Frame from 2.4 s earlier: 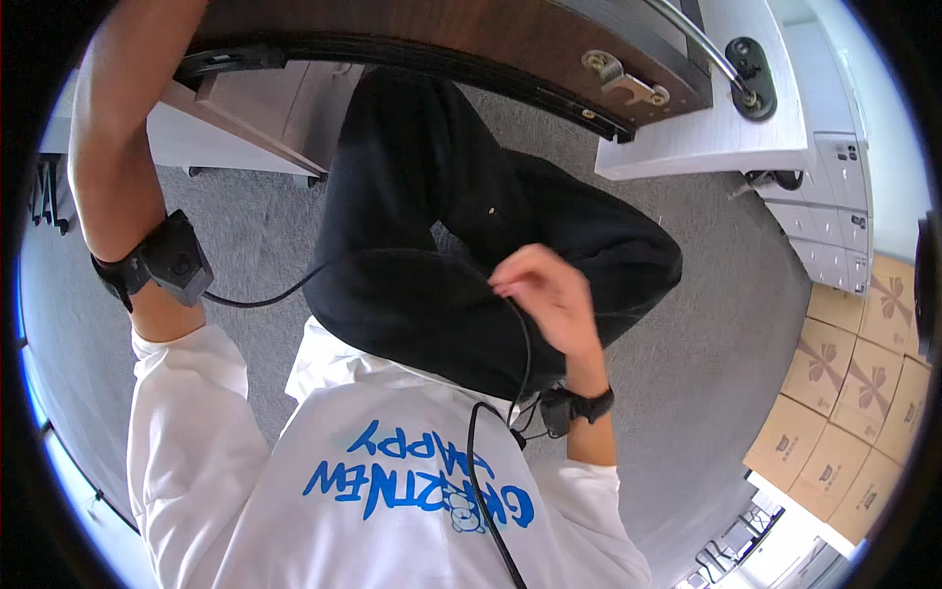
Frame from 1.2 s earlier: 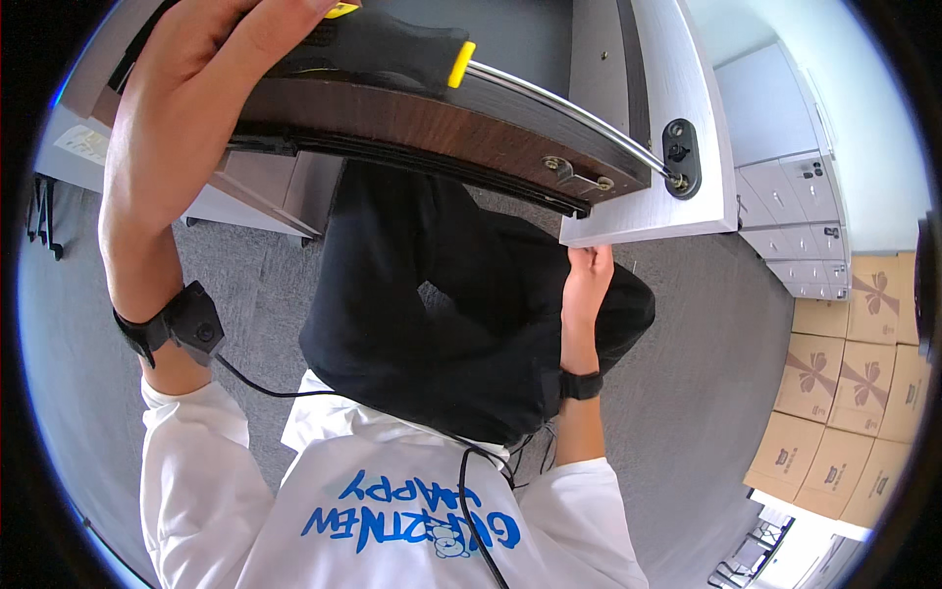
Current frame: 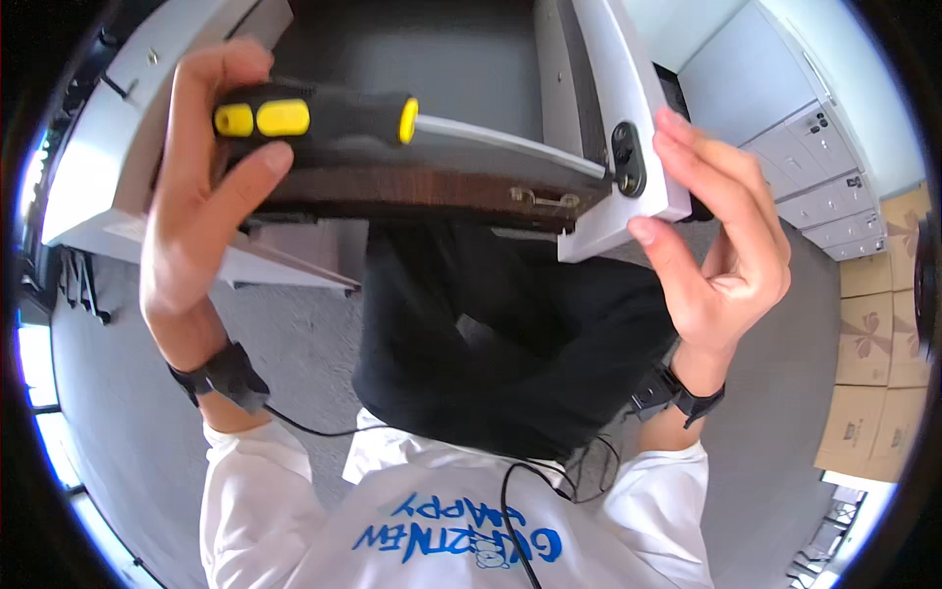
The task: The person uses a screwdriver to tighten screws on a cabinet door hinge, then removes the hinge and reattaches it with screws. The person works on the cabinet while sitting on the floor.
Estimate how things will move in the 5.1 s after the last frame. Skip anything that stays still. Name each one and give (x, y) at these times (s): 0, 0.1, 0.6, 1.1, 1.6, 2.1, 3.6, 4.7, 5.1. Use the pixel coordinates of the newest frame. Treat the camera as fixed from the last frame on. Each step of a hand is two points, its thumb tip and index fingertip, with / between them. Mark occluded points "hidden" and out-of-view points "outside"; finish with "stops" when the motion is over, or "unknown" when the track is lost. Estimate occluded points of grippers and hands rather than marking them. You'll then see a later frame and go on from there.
black and yellow screwdriver: (408, 121) (403, 132) (394, 146) (393, 154) (385, 151) (388, 138) (382, 141) (388, 325) (388, 335)
small brass screw: (624, 181) (624, 181) (613, 190) (606, 194) (608, 188) (612, 186) (598, 192) (667, 198) hidden
left hand: (282, 154)/(273, 71) (276, 156)/(254, 73) (285, 180)/(262, 85) (285, 181)/(271, 102) (252, 118)/(278, 95) (259, 142)/(245, 70) (262, 112)/(266, 93) (294, 356)/(252, 298) (298, 366)/(255, 308)
right hand: (640, 213)/(663, 140) (638, 219)/(662, 144) (635, 228)/(657, 154) (629, 229)/(654, 160) (634, 223)/(653, 156) (639, 217)/(654, 148) (636, 222)/(654, 155) (644, 186)/(661, 183) (652, 182)/(653, 181)

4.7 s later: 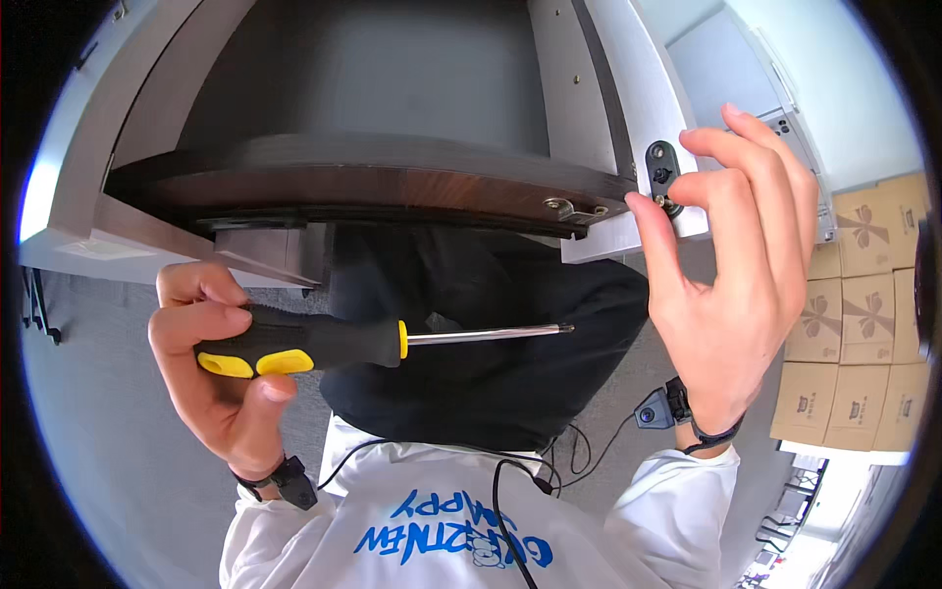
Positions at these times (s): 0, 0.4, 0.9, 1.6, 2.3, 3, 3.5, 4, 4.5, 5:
black and yellow screwdriver: (397, 340) (398, 352) (403, 353) (401, 353) (397, 378) (391, 390) (356, 387) (313, 387) (363, 383) (360, 391)
small brass screw: (661, 202) hidden hidden hidden hidden hidden (330, 108) (330, 108) (279, 63) (223, 17)
left hand: (293, 390)/(225, 319) (296, 400)/(229, 330) (310, 400)/(246, 336) (312, 396)/(252, 339) (328, 406)/(287, 352) (342, 406)/(308, 372) (304, 392)/(283, 358) (265, 390)/(248, 351) (309, 381)/(296, 356) (313, 388)/(301, 364)
right hand: (663, 197)/(692, 201) (675, 196)/(686, 198) (672, 197)/(673, 187) (667, 202)/(672, 197) (730, 27)/(725, 22) outside (602, 166)/(569, 133) outside (375, 121)/(361, 117) outside

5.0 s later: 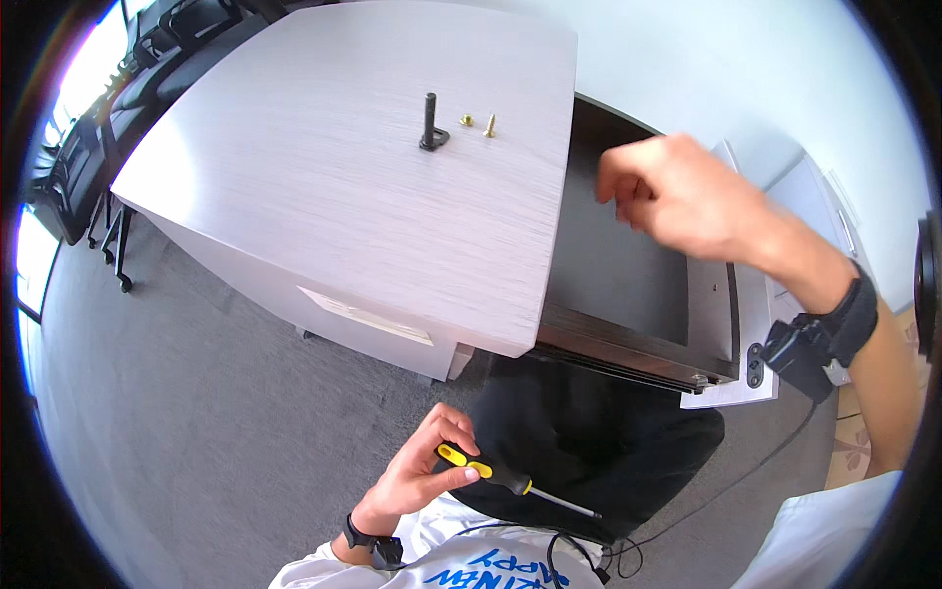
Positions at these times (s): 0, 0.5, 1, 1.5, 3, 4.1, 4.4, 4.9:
black and yellow screwdriver: (523, 484) (525, 503) (516, 494) (506, 499) (515, 486) (619, 490) (651, 502) (662, 497)
small brass screw: (547, 200) (524, 136) (431, 110) stops
bunch of black-headed keys: hidden hidden hidden (765, 386) (744, 364) (641, 505) stops
left hand: (481, 475)/(476, 456) (482, 483)/(476, 463) (472, 485)/(462, 462) (475, 483)/(456, 451) (547, 518)/(543, 487) (621, 519)/(629, 485) (644, 532)/(661, 502) (649, 513)/(675, 480)
right hand: (635, 205)/(613, 199) (535, 121)/(535, 123) (590, 150)/(547, 121) (783, 330)/(769, 300) (718, 357)/(723, 346) (654, 493)/(661, 481) (686, 492)/(691, 467) (608, 523)/(611, 500)

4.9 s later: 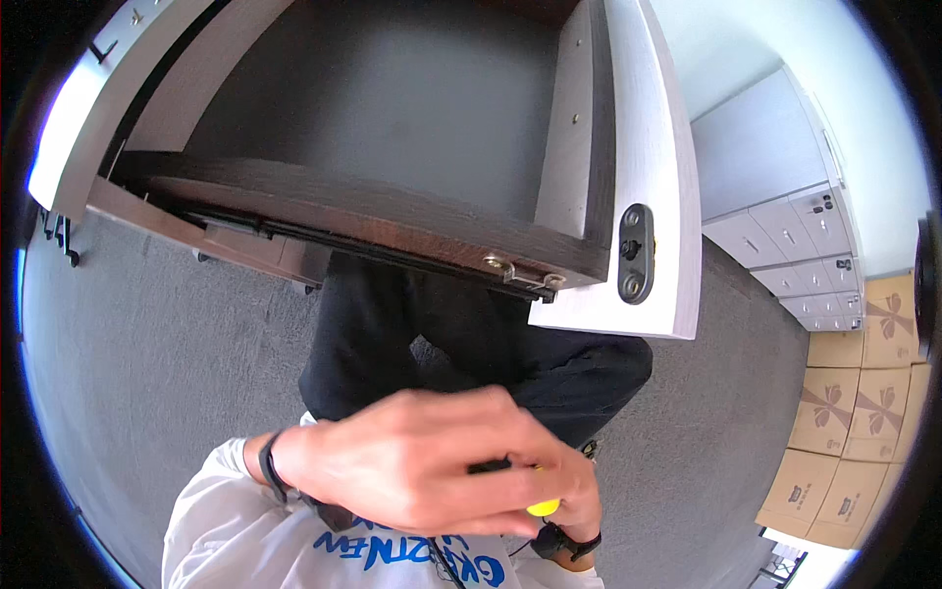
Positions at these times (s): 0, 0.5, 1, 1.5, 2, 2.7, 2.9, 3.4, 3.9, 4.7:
black and yellow screwdriver: (542, 501) (548, 471) (562, 458) (586, 451) (623, 404) (609, 418) (607, 439) stops
metal drawer lock with black oval plate: (634, 253) (634, 253) (615, 232) (595, 223) (383, 179) (365, 351) (380, 364) (437, 408) (421, 399) (413, 406)
left hand: (526, 516)/(568, 477) (563, 290)/(668, 163) (561, 284)/(654, 184) (536, 285)/(610, 186) (359, 289)/(344, 93) (361, 418)/(324, 289) (386, 430)/(349, 301) (446, 465)/(429, 356) (419, 450)/(407, 331) (407, 462)/(396, 322)
right hand: (513, 490)/(514, 461) (520, 468)/(522, 442) (528, 447)/(535, 432) (548, 444)/(553, 418) (586, 411)/(599, 381) (603, 426)/(614, 416) (637, 410)/(650, 394) (482, 301)/(481, 286) (497, 306)/(496, 284) (555, 226)/(562, 228)

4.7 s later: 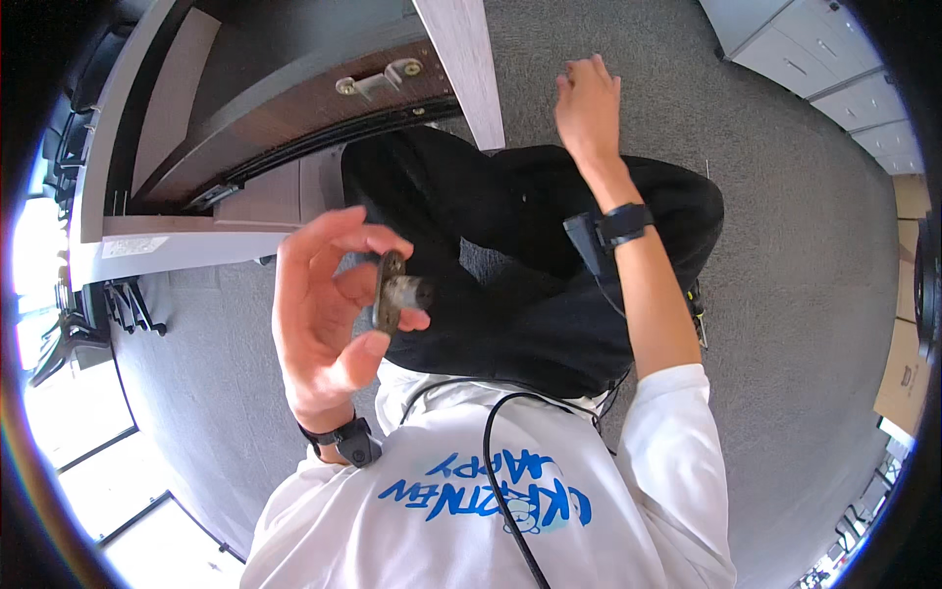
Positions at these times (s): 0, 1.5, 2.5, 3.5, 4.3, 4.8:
metal drawer lock with black oval plate: (397, 292) (815, 146) (724, 267) (371, 1) outside outside
black lock trim ring: (568, 71) hidden hidden (630, 223) hidden hidden
left hand: (383, 349)/(351, 210) (786, 202)/(798, 56) (696, 317)/(720, 198) (370, 88)/outside (430, 71)/outside (450, 58)/outside
right hand: (559, 87)/(569, 87) (649, 263)/(657, 270) (650, 264)/(656, 265) (629, 231)/(628, 225) (614, 171)/(618, 159) (559, 156)/(565, 140)

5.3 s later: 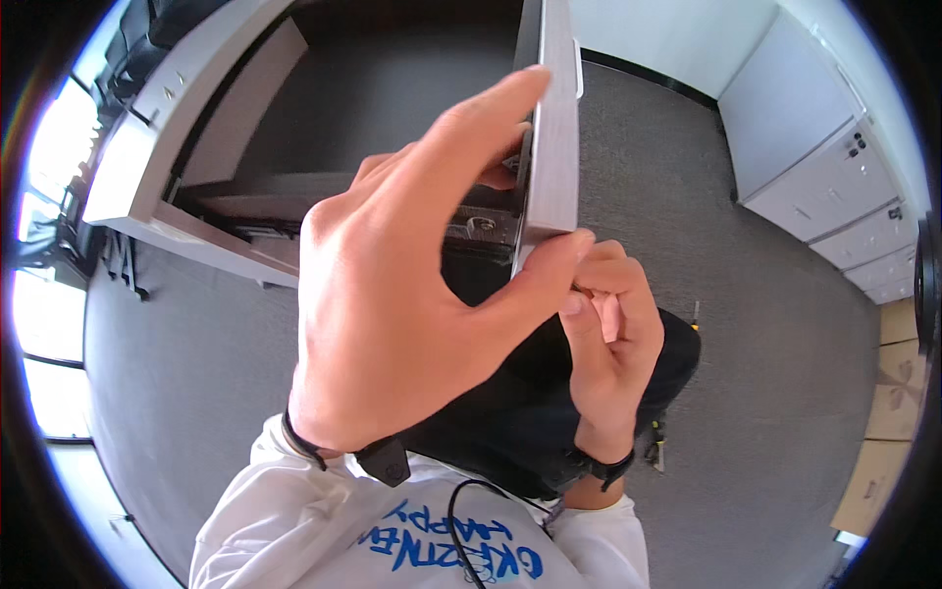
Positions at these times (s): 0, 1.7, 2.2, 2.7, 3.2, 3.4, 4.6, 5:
metal drawer lock with black oval plate: (523, 162) hidden hidden hidden hidden hidden (548, 172) (570, 159)
black lock trim ring: hidden (553, 185) (538, 166) (528, 146) (525, 141) hidden hidden hidden
left hand: (539, 234)/(541, 79) (488, 209)/(463, 39) (420, 169)/(414, 101) (338, 168)/(320, 113) (407, 151)/(412, 96) (446, 166)/(472, 119) (511, 217)/(537, 172) (123, 75)/(132, 38)
right hand: (555, 293)/(559, 278) (561, 218)/(567, 173) (540, 207)/(557, 173) (506, 196)/(537, 162) (464, 240)/(544, 153) (473, 231)/(568, 118) (584, 170)/(567, 115) (565, 167)/(557, 111)

